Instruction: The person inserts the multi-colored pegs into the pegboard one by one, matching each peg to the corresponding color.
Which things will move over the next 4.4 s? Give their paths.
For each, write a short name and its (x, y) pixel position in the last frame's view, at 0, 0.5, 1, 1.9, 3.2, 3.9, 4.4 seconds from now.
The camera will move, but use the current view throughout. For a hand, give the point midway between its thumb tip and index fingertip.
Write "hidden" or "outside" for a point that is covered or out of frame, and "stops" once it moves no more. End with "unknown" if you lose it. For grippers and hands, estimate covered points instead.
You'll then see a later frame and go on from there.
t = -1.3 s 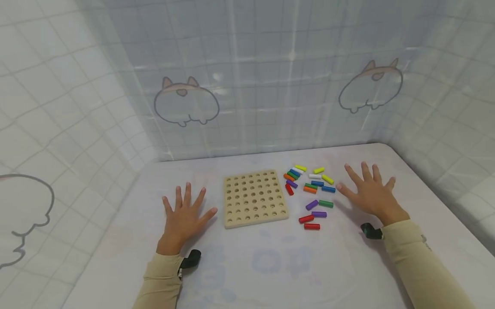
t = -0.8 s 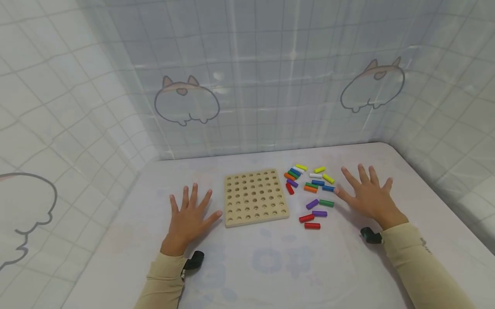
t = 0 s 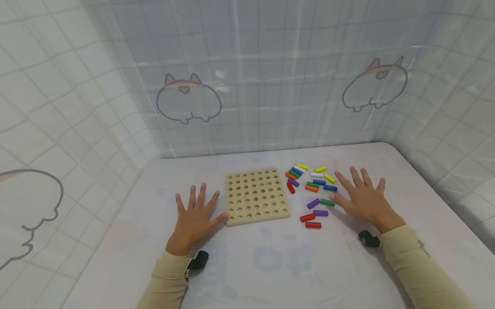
red peg: (313, 225) (313, 225) (313, 225) (313, 225) hidden (306, 187) (297, 182)
right hand: (329, 186) (323, 191) (321, 198) (308, 224) (304, 223) (299, 188) (290, 181)

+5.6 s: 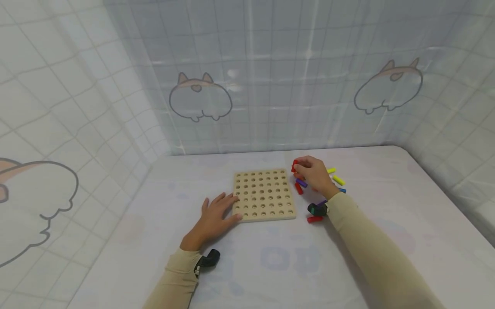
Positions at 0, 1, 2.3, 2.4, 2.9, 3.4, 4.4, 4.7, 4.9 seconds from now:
red peg: (295, 166) (285, 164) (280, 170) stops
right hand: (289, 164) (280, 162) (277, 167) (278, 167) (282, 165) (291, 170) (301, 195) (304, 200) (306, 203)

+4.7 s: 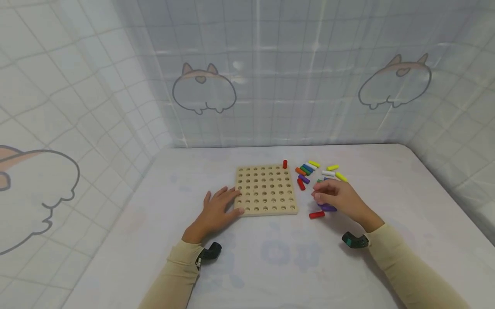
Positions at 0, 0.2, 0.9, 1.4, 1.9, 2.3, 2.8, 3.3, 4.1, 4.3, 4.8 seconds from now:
red peg: (317, 215) (317, 215) (317, 215) (317, 215) (317, 215) (317, 215) (313, 205) (310, 192) (301, 177) (301, 172) (298, 163)
right hand: (308, 193) (310, 196) (310, 207) (308, 216) (307, 221) (306, 221) (305, 210) (303, 193) (294, 173) (295, 167) (293, 160)

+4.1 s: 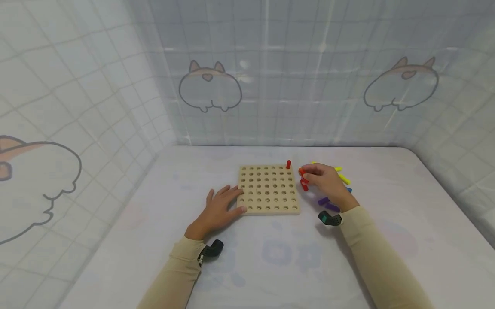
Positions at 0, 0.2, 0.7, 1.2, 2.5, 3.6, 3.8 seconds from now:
red peg: (304, 178) (305, 172) (302, 163) (299, 157) (286, 154) (281, 161) (280, 162)
right hand: (297, 173) (299, 168) (297, 160) (296, 153) (280, 151) (274, 158) (274, 159)

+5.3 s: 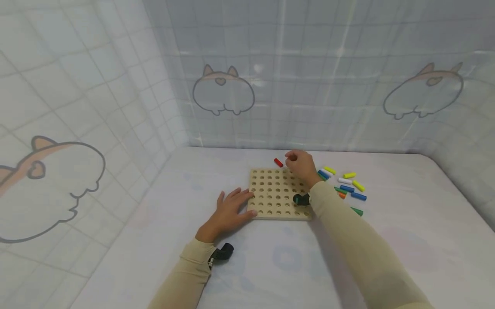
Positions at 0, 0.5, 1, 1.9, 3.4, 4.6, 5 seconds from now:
red peg: (278, 162) (278, 162) (278, 161) (278, 158) (277, 152) (301, 154) (302, 156)
right hand: (280, 158) (270, 157) (266, 161) (271, 159) (271, 152) (296, 150) (298, 151)

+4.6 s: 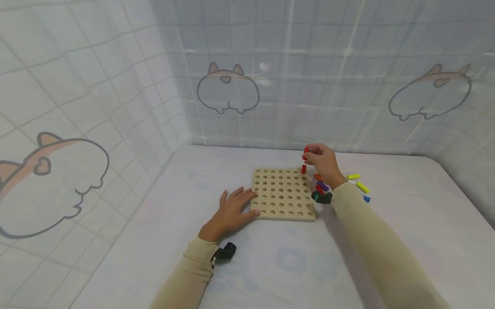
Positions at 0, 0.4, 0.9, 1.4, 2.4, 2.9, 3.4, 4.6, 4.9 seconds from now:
red peg: (306, 154) (307, 155) (302, 159) (297, 165) stops
right hand: (300, 150) (302, 150) (297, 155) (291, 161) (293, 161) (293, 159) (308, 159) (312, 187) (310, 189)

